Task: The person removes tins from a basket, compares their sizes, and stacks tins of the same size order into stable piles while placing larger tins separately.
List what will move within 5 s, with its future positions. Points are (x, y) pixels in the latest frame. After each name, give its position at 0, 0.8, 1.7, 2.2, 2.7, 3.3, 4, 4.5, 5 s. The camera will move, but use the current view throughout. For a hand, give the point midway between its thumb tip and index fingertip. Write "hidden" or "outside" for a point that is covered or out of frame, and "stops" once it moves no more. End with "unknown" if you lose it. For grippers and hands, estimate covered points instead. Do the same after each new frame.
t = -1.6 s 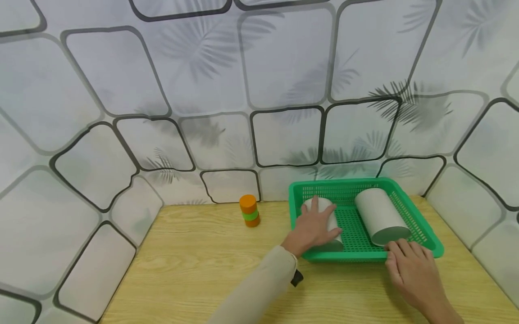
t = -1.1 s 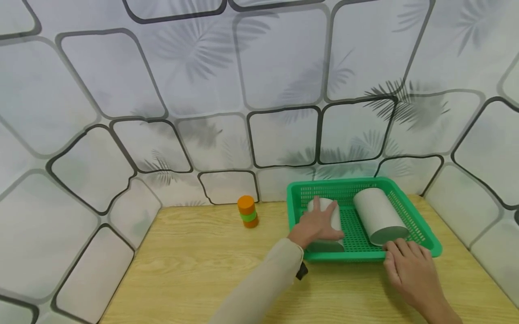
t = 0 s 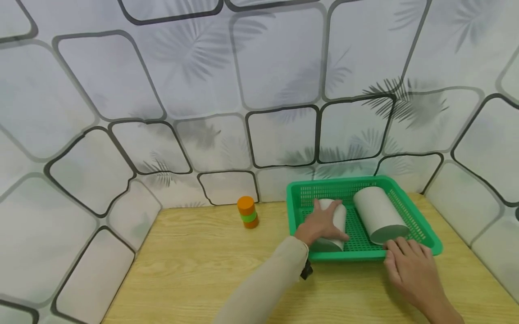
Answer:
white tin can: (328, 224) (329, 213) (321, 198) (298, 200) (269, 202) (227, 200) (199, 203) (201, 207) (208, 212)
left hand: (344, 217) (340, 203) (325, 188) (301, 196) (265, 196) (221, 196) (197, 203) (199, 205) (205, 207)

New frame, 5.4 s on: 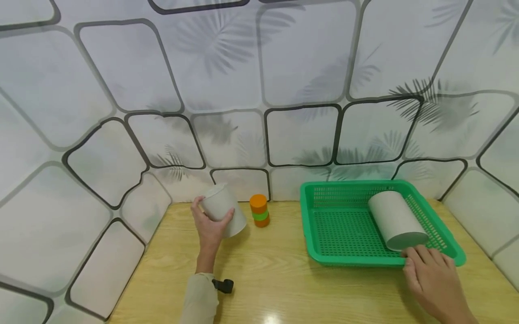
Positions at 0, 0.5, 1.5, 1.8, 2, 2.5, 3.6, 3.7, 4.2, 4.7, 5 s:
left hand: (219, 203) (223, 204) (227, 209) (226, 208) (225, 208) (218, 203) (307, 204) (322, 204) (357, 203) (369, 204) (380, 207)

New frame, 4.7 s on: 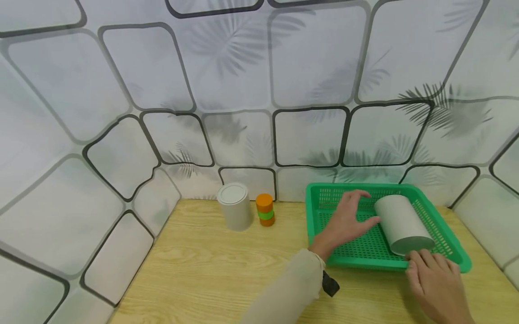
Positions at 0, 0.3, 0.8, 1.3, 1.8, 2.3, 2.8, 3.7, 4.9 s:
white tin can: (403, 225) (403, 225) (403, 226) (403, 226) (403, 227) (403, 227) (402, 228) (406, 208) (373, 201)
left hand: (374, 207) (385, 211) (390, 209) (394, 203) (400, 206) (400, 205) (402, 210) (399, 189) (357, 190)

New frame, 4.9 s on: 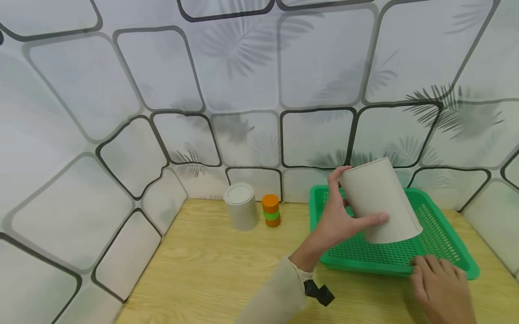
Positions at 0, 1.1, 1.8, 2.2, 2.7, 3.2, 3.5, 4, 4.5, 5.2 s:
white tin can: (380, 201) (298, 215) (239, 193) (213, 189) (196, 189) (193, 194) (195, 199) (201, 201) (207, 202) (211, 205)
left hand: (364, 190) (294, 223) (239, 202) (212, 196) (197, 196) (193, 196) (198, 200) (205, 202) (211, 203) (214, 207)

